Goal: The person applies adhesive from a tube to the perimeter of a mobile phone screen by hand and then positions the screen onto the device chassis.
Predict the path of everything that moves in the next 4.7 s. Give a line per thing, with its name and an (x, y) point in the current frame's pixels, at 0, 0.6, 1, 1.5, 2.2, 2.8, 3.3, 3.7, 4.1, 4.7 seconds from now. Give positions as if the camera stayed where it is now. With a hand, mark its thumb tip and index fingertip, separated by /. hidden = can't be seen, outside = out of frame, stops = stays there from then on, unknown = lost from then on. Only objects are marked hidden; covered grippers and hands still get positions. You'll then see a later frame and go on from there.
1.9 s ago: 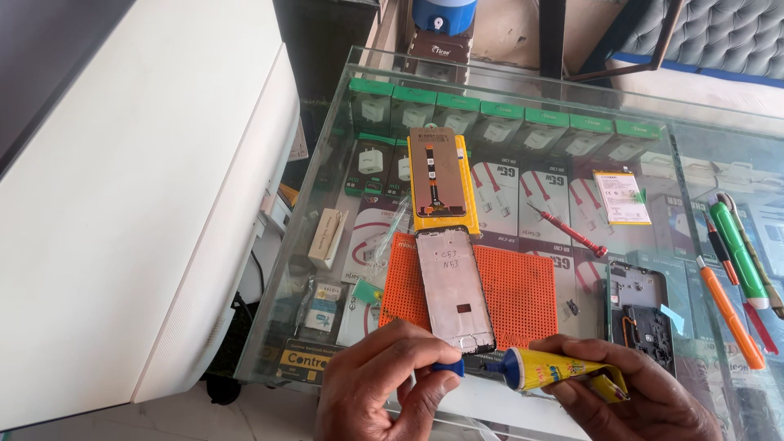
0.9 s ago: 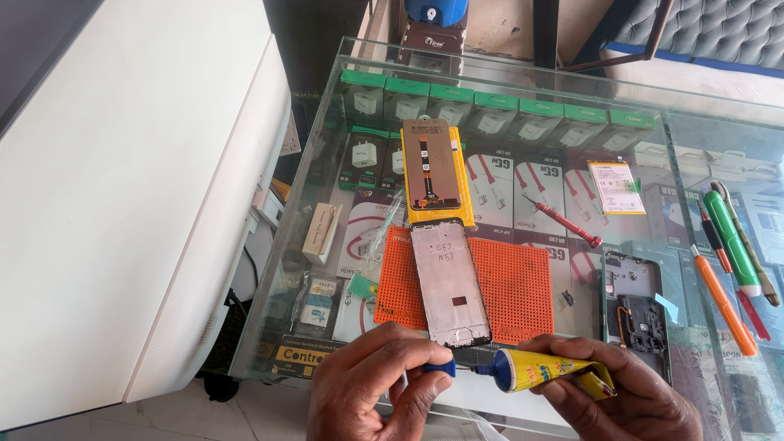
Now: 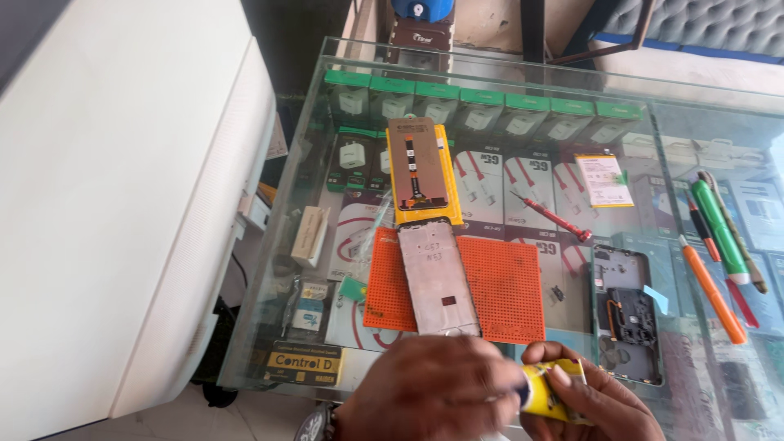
yellow adhesive tube: (551, 391) (764, 341) (761, 338) stops
blue tube cap: (519, 391) (735, 320) (737, 317) stops
phone screen with flex cable: (416, 165) (416, 165) (416, 165) (416, 165) (416, 165) (426, 159) (423, 149) (434, 144) (507, 204) (571, 264)
left hand: (509, 406)/(497, 400) (389, 314)/(395, 291) (375, 309)/(382, 289) outside/(505, 435) (327, 344)/(344, 346) (413, 171)/(404, 173) (416, 159)/(399, 150) (420, 160)/(425, 144) (464, 211)/(463, 183) (413, 249)/(411, 234)
right hand: (563, 374)/(533, 360) (704, 283)/(710, 275) (741, 299)/(715, 276) (619, 353)/(585, 337) (577, 371)/(572, 334) (455, 180)/(458, 169) (445, 178)/(456, 162) (478, 160)/(464, 151) (538, 241)/(491, 201) (599, 294)/(547, 225)

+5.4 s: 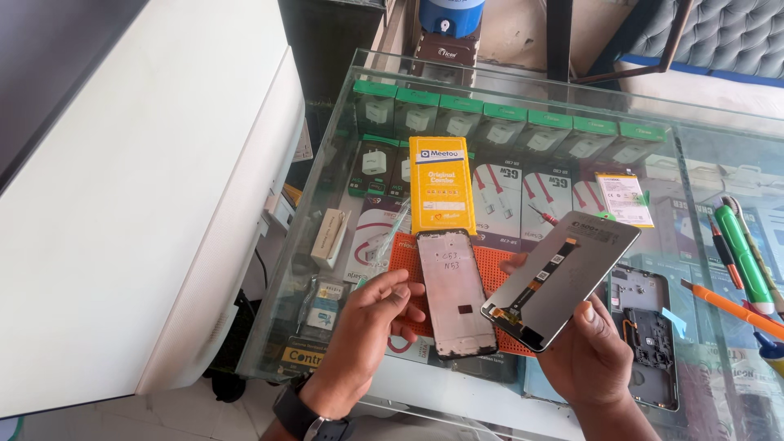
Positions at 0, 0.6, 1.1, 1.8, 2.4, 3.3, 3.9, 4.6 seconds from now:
phone screen with flex cable: (561, 281) (563, 293) (569, 300) (598, 327) (554, 358) (515, 351) (522, 347) (504, 335)
phone chassis frame: (456, 294) (458, 296) (457, 311) (435, 324) (438, 304) (460, 312) (468, 318) (471, 337)
left hand: (403, 287)/(409, 273) (428, 289)/(434, 300) (433, 304)/(441, 275) (402, 342)/(429, 246) (429, 357)/(413, 236) (453, 362)/(434, 244) (463, 373)/(443, 254) (464, 388)/(453, 265)
right hand: (585, 304)/(544, 250) (602, 310)/(557, 257) (615, 322)/(557, 262) (637, 363)/(578, 277) (540, 422)/(555, 314) (520, 428)/(526, 320) (523, 429)/(531, 317) (505, 421)/(522, 309)

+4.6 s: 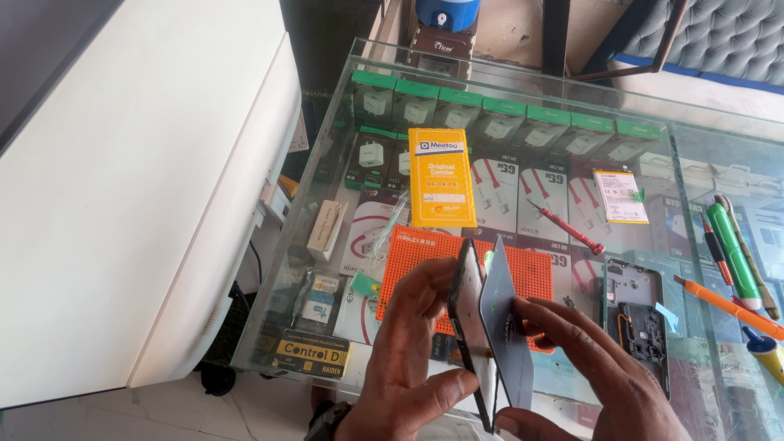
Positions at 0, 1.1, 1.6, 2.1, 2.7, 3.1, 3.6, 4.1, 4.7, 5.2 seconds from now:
phone screen with flex cable: (506, 328) (496, 337) (495, 337) (495, 339) (495, 344) (496, 343) (494, 342) (489, 348) (498, 344) (470, 353)
phone chassis frame: (472, 331) (472, 337) (472, 337) (473, 339) (474, 344) (477, 344) (481, 343) (477, 348) (496, 344) (470, 351)
left hand: (467, 381)/(455, 259) (475, 393)/(457, 273) (475, 393)/(456, 275) (478, 394)/(461, 278) (480, 399)/(463, 285) (484, 400)/(464, 282) (480, 397)/(464, 279) (475, 403)/(464, 290) (448, 338)/(439, 324) (394, 337)/(389, 315)
right hand: (504, 415)/(522, 304) (498, 425)/(512, 321) stops

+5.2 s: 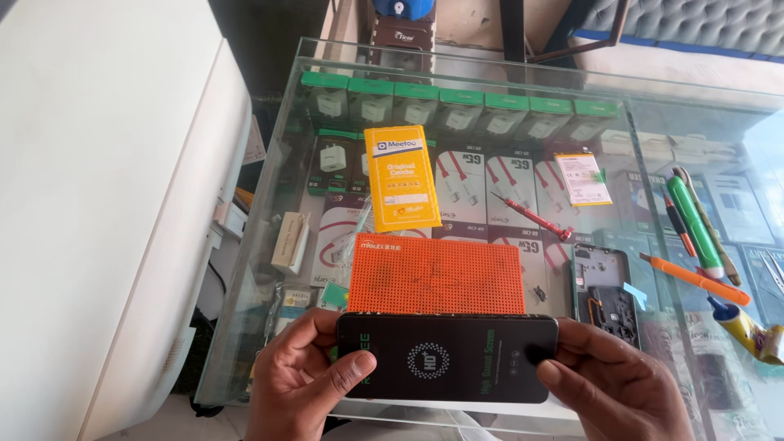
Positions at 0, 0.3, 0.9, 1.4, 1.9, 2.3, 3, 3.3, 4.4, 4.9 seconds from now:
phone screen with flex cable: (446, 358) (447, 360) (457, 323) (470, 315) (472, 318) (474, 328) (498, 367) (494, 364) (471, 345) (465, 338)
phone chassis frame: (446, 355) (447, 357) (457, 323) (470, 315) (472, 318) (474, 328) (498, 363) (494, 361) (471, 342) (465, 334)
left hand: (365, 352)/(360, 329) (365, 353)/(358, 332) (397, 329)/(384, 307) (418, 314)/(401, 296) (418, 317)/(399, 299) (414, 326)/(395, 309) (388, 318)/(420, 268) (367, 303)/(423, 313) (447, 314)/(447, 316) (443, 311)/(442, 314)
right hand: (561, 368)/(558, 332) (557, 367)/(557, 337) (543, 325)/(540, 301) (538, 322)/(544, 299) (545, 327)/(553, 303) (545, 339)/(558, 312) (609, 416)/(621, 408) (583, 408)/(591, 410) (464, 366)/(474, 345) (466, 364)/(467, 342)

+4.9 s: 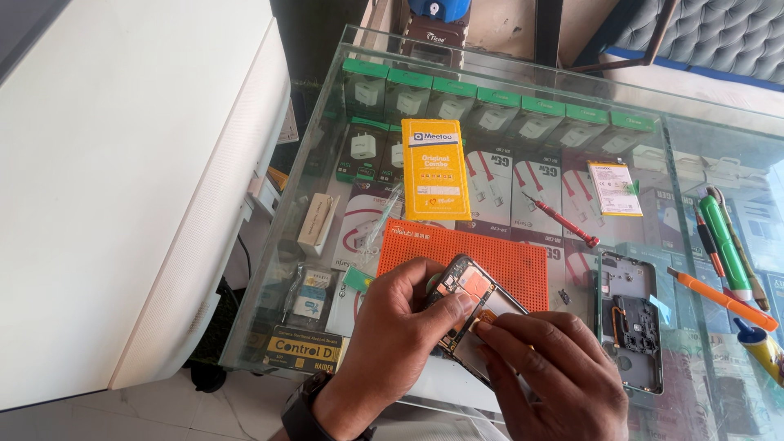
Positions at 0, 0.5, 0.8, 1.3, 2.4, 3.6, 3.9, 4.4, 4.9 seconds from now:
phone screen with flex cable: (484, 325) (485, 324) (484, 323) (485, 324) (479, 310) (473, 295) (471, 294) (460, 310) (464, 294)
phone chassis frame: (484, 321) (485, 320) (484, 320) (485, 320) (479, 306) (474, 292) (471, 292) (460, 307) (464, 292)
left hand: (465, 296)/(462, 300) (465, 295)/(461, 300) (467, 295)/(464, 296) (469, 294)/(465, 300) (459, 281)/(455, 288) (438, 266)/(441, 267) (437, 267)/(438, 267) (417, 278)/(421, 276) (428, 267)/(431, 267)
right hand: (483, 350)/(486, 328) (480, 346)/(479, 326) (481, 343)/(477, 324) (483, 338)/(478, 318) (488, 350)/(463, 310) (460, 354)/(449, 287) (450, 356)/(444, 292) (450, 364)/(452, 294) (439, 350)/(440, 286)

